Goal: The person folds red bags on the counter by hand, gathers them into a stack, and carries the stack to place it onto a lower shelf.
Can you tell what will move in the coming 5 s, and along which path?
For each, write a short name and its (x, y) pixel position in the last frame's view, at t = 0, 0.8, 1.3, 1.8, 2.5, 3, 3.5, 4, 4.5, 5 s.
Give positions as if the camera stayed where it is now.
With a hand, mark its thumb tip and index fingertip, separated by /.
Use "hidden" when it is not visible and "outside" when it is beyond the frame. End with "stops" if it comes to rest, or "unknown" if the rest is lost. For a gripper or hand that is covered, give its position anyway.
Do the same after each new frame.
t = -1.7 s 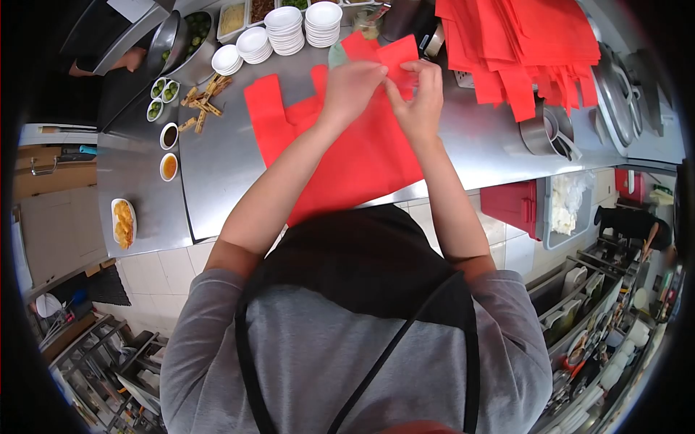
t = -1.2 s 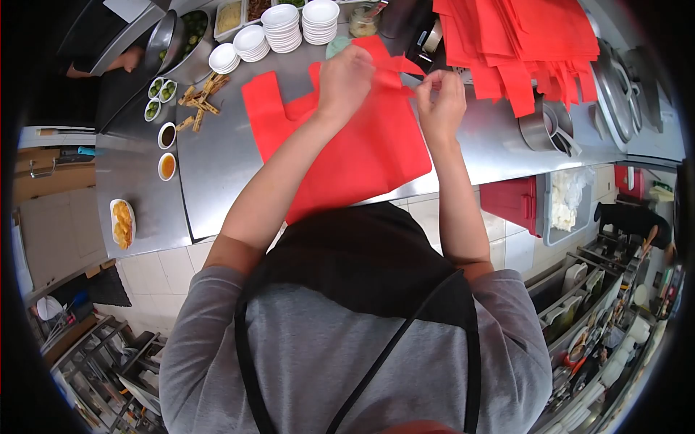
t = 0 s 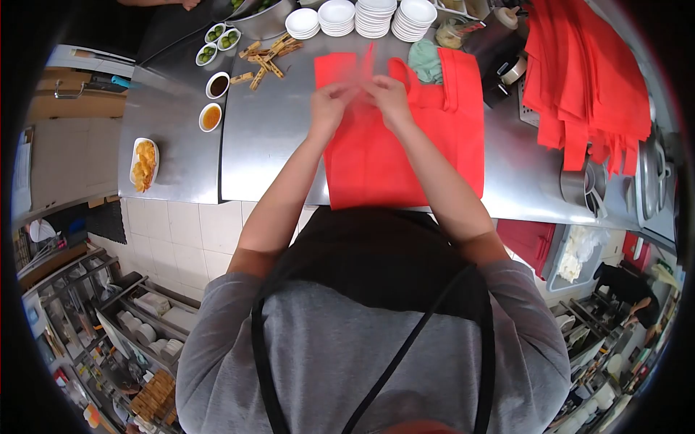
left hand: (355, 90)/(354, 85) (335, 91)/(335, 91) (336, 95)/(333, 91) (345, 97)/(348, 93) (350, 100)/(348, 95) (357, 97)/(358, 95) (328, 92)/(329, 91) (360, 110)/(367, 100) (319, 85)/(312, 79) (343, 89)/(340, 90)
right hand: (363, 79)/(362, 85) (425, 103)/(423, 109) (360, 99)/(350, 93) (359, 98)/(357, 102) (366, 96)/(364, 96) (370, 95)/(366, 95) (416, 108)/(419, 113) (393, 93)/(395, 88) (421, 98)/(424, 98) (369, 90)/(367, 84)

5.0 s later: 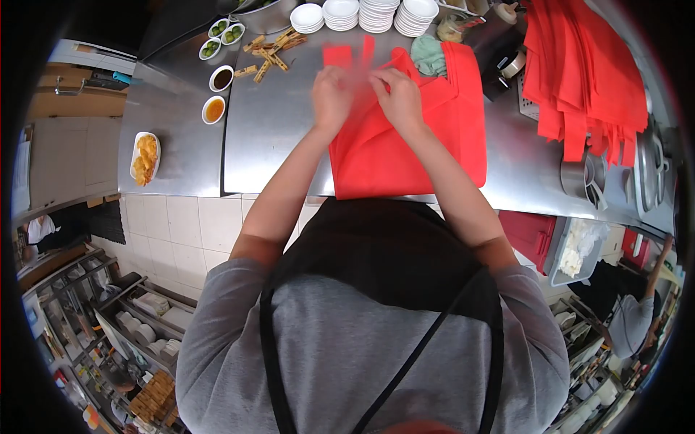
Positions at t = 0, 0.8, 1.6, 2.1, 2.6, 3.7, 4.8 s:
left hand: (349, 79)/(346, 80) (368, 88)/(366, 81) (361, 81)/(360, 78) (363, 83)/(367, 80) (364, 83)/(368, 81) (344, 78)/(346, 64) (335, 76)/(332, 62)
right hand: (375, 80)/(372, 74) (376, 78)/(373, 77) (377, 84)/(375, 82) (379, 83)/(375, 81) (381, 83)/(377, 80) (411, 81)/(417, 80) (413, 86)/(415, 96)

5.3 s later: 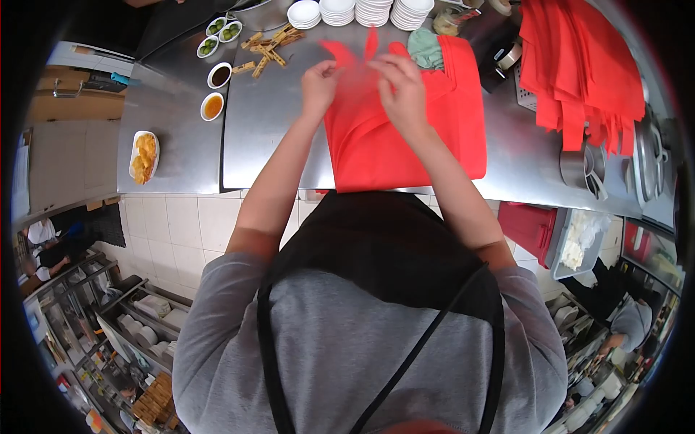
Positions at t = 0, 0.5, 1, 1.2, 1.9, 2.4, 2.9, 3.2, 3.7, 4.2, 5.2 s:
left hand: (340, 72)/(335, 66) (354, 73)/(359, 71) (361, 76)/(364, 77) (333, 68)/(334, 66) (361, 121)/(333, 94) (350, 132)/(340, 120) (276, 150)/(273, 146) (194, 190)/(195, 187) (147, 174)/(151, 165) (142, 170)/(145, 165) (140, 172)/(145, 166)
right hand: (379, 74)/(378, 62) (372, 75)/(374, 69) (386, 74)/(391, 80) (410, 75)/(412, 84) (427, 106)/(432, 100) (356, 106)/(354, 74) (367, 106)/(368, 89) (383, 114)/(385, 99) (381, 128)/(387, 116) (381, 128)/(385, 117) (387, 134)/(388, 122)

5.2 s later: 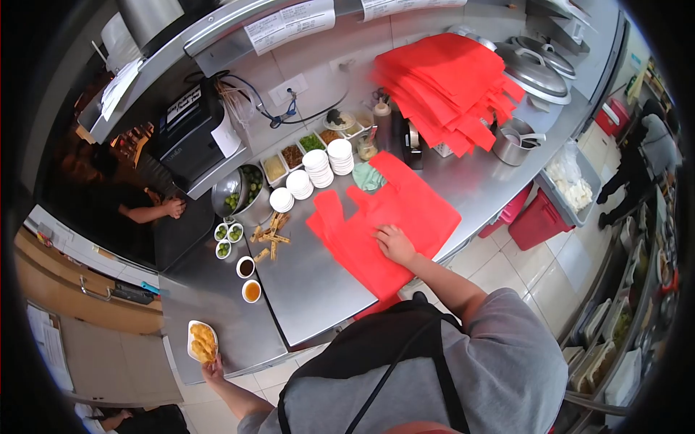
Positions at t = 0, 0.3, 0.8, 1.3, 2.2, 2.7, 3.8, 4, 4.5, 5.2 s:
white dish of fried food: (202, 342) (202, 342) (203, 341) (205, 338) (295, 271) stops
white order ticket: (266, 33) (266, 33) (266, 33) (266, 33) (266, 33) (249, 105) (228, 52) stops
white order ticket: (312, 17) (312, 17) (312, 17) (312, 17) (312, 17) (312, 17) (277, 32) stops
white order ticket: (386, 8) (386, 8) (386, 8) (386, 8) (386, 8) (386, 8) (386, 8) (386, 8) (327, 19) (324, 17)
left hand: (204, 360)/(207, 355) (203, 359)/(206, 354) (199, 391)/(201, 393) (204, 356)/(204, 353) (277, 282)/(274, 276) (259, 137)/(239, 115) (229, 134)/(228, 132) (247, 209)/(240, 193) (305, 278)/(303, 272) (373, 196)/(355, 182)
right hand: (380, 243)/(376, 236) (381, 241)/(376, 234) (374, 241)/(369, 236) (375, 239)/(369, 234) (307, 145)/(304, 128) (255, 131)/(254, 124) (299, 27)/(292, 21) (366, 14)/(359, 22) (319, 44)/(315, 51) (440, 116)/(448, 101)

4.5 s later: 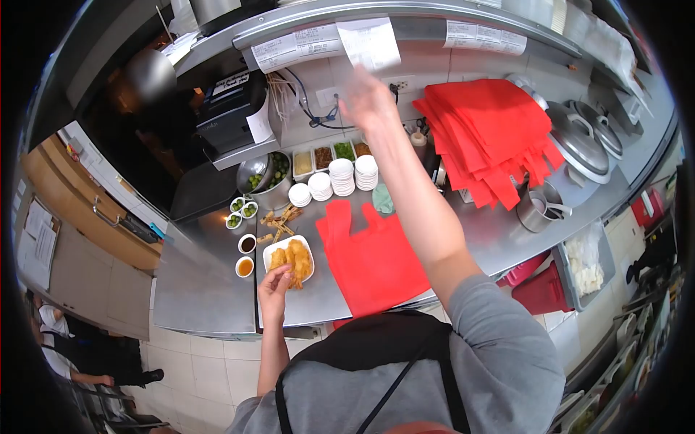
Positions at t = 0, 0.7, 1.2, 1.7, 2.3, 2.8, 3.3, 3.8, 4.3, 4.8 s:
stack of red bags: (486, 136) (486, 136) (493, 133) (499, 133) (511, 117) (473, 148) (397, 418) outside outside outside
left hand: (288, 273)/(289, 267) (375, 221)/(366, 202) (456, 116)/(430, 128) (461, 107)/(452, 117) (482, 80)/(481, 83) (466, 169)/(449, 157) outside outside outside outside
right hand: (357, 65)/(354, 71) (467, 163)/(480, 150) (476, 152)/(485, 126) (482, 148)/(489, 125) (471, 194)/(469, 190) (475, 170)/(468, 164) (392, 337)/(371, 327) outside outside outside

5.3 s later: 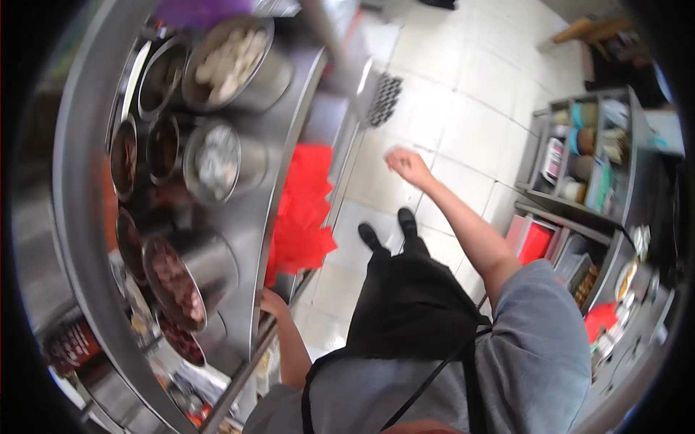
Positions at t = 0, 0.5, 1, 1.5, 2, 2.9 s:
green cloth: (591, 348) (591, 348) (591, 348) (591, 348) (591, 348) (538, 415)
left hand: (257, 279)/(244, 279) (445, 258)/(441, 264) (549, 352)/(546, 351) (554, 373)/(555, 366) (569, 385)/(569, 381) (561, 432)/(560, 433)
right hand: (388, 161)/(390, 165) (502, 325)/(497, 325) (495, 388)/(504, 386) (516, 404)/(517, 405) (496, 417)/(489, 424) outside/(555, 428)

